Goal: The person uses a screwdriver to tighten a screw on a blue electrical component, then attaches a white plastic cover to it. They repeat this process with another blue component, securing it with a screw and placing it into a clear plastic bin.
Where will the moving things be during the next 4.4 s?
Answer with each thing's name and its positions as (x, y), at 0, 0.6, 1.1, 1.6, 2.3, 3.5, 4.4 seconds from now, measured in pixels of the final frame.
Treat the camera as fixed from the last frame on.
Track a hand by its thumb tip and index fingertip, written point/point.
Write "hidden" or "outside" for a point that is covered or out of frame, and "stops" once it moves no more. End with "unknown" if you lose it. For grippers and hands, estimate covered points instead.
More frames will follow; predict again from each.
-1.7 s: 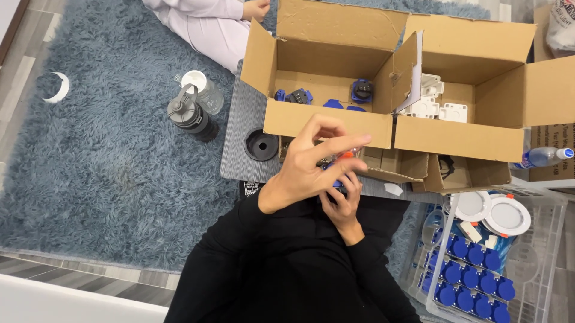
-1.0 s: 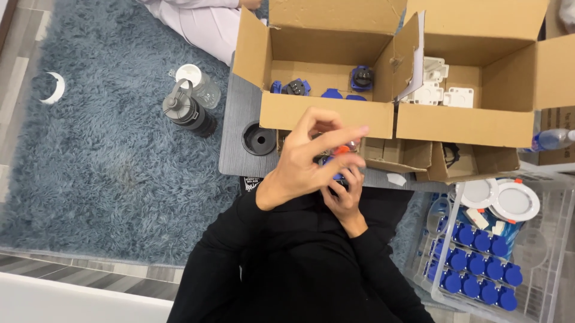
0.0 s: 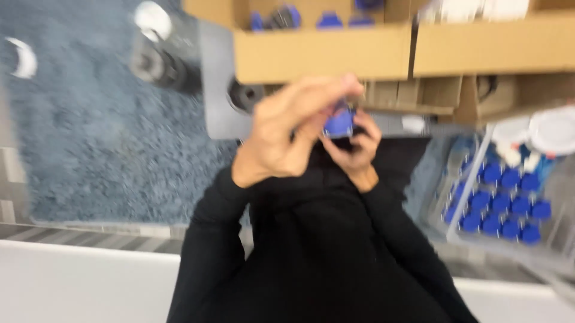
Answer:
orange-handled screwdriver: (334, 110) (337, 120) (337, 159) (342, 213) (336, 175) hidden hidden
assembled blue and white socket: (339, 124) (335, 129) (341, 130) (333, 136) (340, 143) (338, 177) (344, 180)
left hand: (327, 115)/(347, 83) (333, 123)/(353, 93) (342, 153)/(352, 135) (341, 211)/(361, 219) (328, 187)/(336, 170) (334, 183)/(340, 156) (341, 195)/(346, 163)
right hand: (325, 133)/(355, 139) (320, 140)/(350, 145) (322, 140)/(346, 145) (322, 147)/(340, 129) (339, 155)/(354, 137) (342, 193)/(349, 170) (343, 203)/(351, 172)

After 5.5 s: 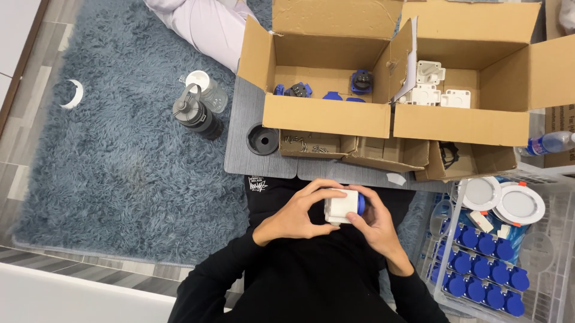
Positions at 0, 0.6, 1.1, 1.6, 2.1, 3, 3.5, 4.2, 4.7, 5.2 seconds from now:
assembled blue and white socket: (344, 205) (347, 201) (344, 206) (347, 206) (347, 203) (372, 202) hidden hidden hidden (513, 247)
left hand: (338, 228)/(346, 194) (341, 218)/(344, 186) (340, 216)/(343, 185) (344, 228)/(349, 183) (345, 223)/(350, 194) (349, 213)/(352, 207) (348, 212)/(355, 197) (336, 201)/(348, 174) (337, 124)/(349, 99) (363, 76)/(376, 57)
right hand: (346, 215)/(351, 187) (352, 208)/(355, 180) (342, 222)/(349, 193) (347, 214)/(354, 189) (352, 219)/(356, 182) (369, 213)/(370, 186) unknown

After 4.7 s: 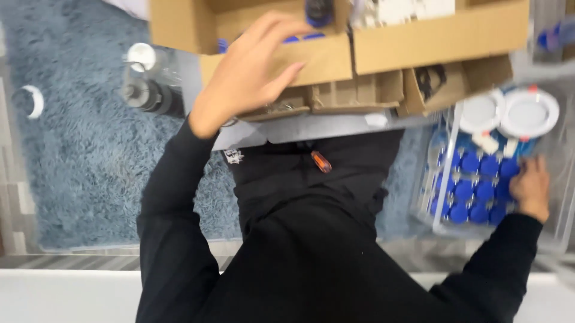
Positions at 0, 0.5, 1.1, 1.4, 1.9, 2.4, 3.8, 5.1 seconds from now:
blue socket insert with black back: (319, 11) outside outside (310, 89) (312, 119) (311, 119) (319, 112) (323, 120)
black rubber gasket: hidden hidden hidden hidden hidden hidden (345, 136) (321, 116)
left hand: (299, 65)/(305, 30) outside outside (310, 103)/(320, 65) (314, 131)/(318, 106) (314, 131)/(313, 105) (313, 140)/(310, 121) (311, 129)/(313, 127)
right hand: (524, 173)/(523, 158) (520, 130)/(529, 115) (441, 72)/(447, 73) (447, 62)/(444, 60) (440, 62)/(440, 43) (450, 54)/(455, 51) (351, 139)/(354, 132) (329, 127)/(331, 126)

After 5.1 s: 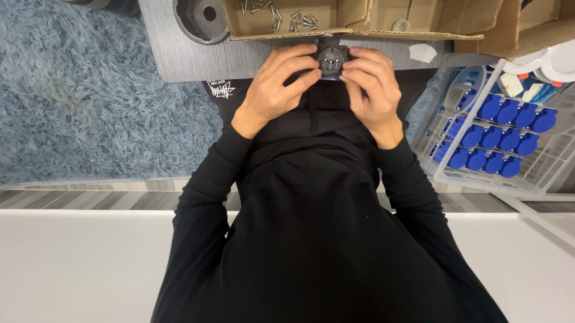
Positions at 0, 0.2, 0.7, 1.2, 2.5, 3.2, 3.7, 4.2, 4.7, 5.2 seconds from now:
blue socket insert with black back: (332, 61) (332, 61) (333, 60) (331, 57) (323, 63) (324, 62) (314, 52) (323, 72) (332, 75) (335, 74)
black rubber gasket: (332, 57) (332, 56) (333, 57) (331, 55) (323, 62) (323, 60) (317, 53) hidden hidden hidden
white plastic socket housing: hidden hidden hidden hidden hidden outside outside (372, 77) (364, 81) (367, 80)
left hand: (315, 74)/(320, 71) (314, 70)/(320, 69) (309, 75)/(319, 74) (331, 77)/(316, 47) (327, 82)/(324, 39) (326, 92)/(329, 28) (310, 65)/(314, 4) (338, 103)/(335, 35) (340, 105)/(341, 43) (343, 105)/(346, 43)

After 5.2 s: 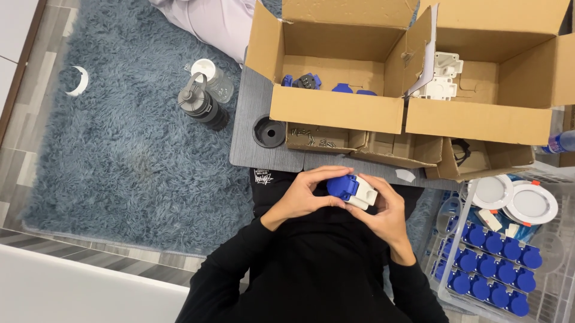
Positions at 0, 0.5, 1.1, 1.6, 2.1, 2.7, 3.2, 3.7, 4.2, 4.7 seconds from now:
blue socket insert with black back: (342, 188) (340, 191) (332, 198) (334, 200) (334, 201) (331, 195) (345, 190) (343, 187) (332, 179) (331, 180)
white plastic socket housing: (362, 194) (360, 196) (345, 190) (335, 187) (335, 187) (336, 183) (349, 179) (347, 177) (345, 177) (342, 178)
small round whitish plug: hidden hidden hidden hidden hidden hidden hidden hidden (372, 175) (353, 181)
left hand: (347, 208)/(350, 171) (341, 197)/(346, 166) (340, 204)/(344, 176) (343, 209)/(337, 178) (345, 210)/(337, 176) (343, 201)/(336, 172) (358, 194)/(350, 169) (356, 189)/(349, 167) (340, 173)/(342, 165) (340, 177)/(340, 166)
right hand: (342, 208)/(359, 176) (339, 209)/(355, 180) (337, 212)/(350, 177) (338, 213)/(336, 185) (338, 212)/(338, 191) (381, 155)/(381, 152) (367, 138)/(373, 136) (378, 139)/(383, 132) (372, 182)/(370, 170) (356, 186)/(355, 178)

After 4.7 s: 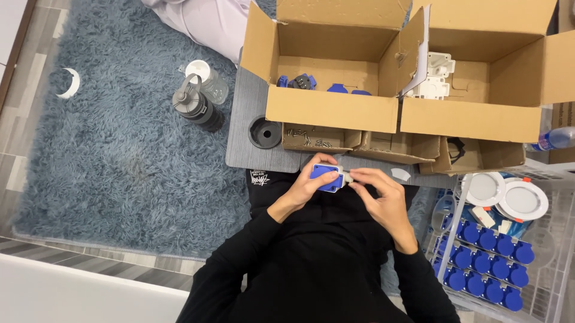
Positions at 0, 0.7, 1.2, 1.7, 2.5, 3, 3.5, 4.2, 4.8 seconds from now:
blue socket insert with black back: (326, 178) (334, 181) (347, 197) (339, 192) (356, 176) (346, 168) stops
white plastic socket housing: (337, 175) (337, 172) (345, 183) (340, 180) (343, 173) (334, 168) stops
left hand: (335, 174)/(335, 163) (349, 188)/(340, 166) (361, 205)/(348, 175) (353, 199)/(343, 174) (378, 280)/(386, 278) unknown
right hand: (352, 182)/(350, 175) (350, 183)/(351, 177) (361, 178)/(354, 187) (358, 186)/(353, 189) (353, 192)/(361, 161) (345, 182)/(355, 154) (351, 190)/(367, 160) (282, 177)/(284, 175) (322, 172)/(317, 166)

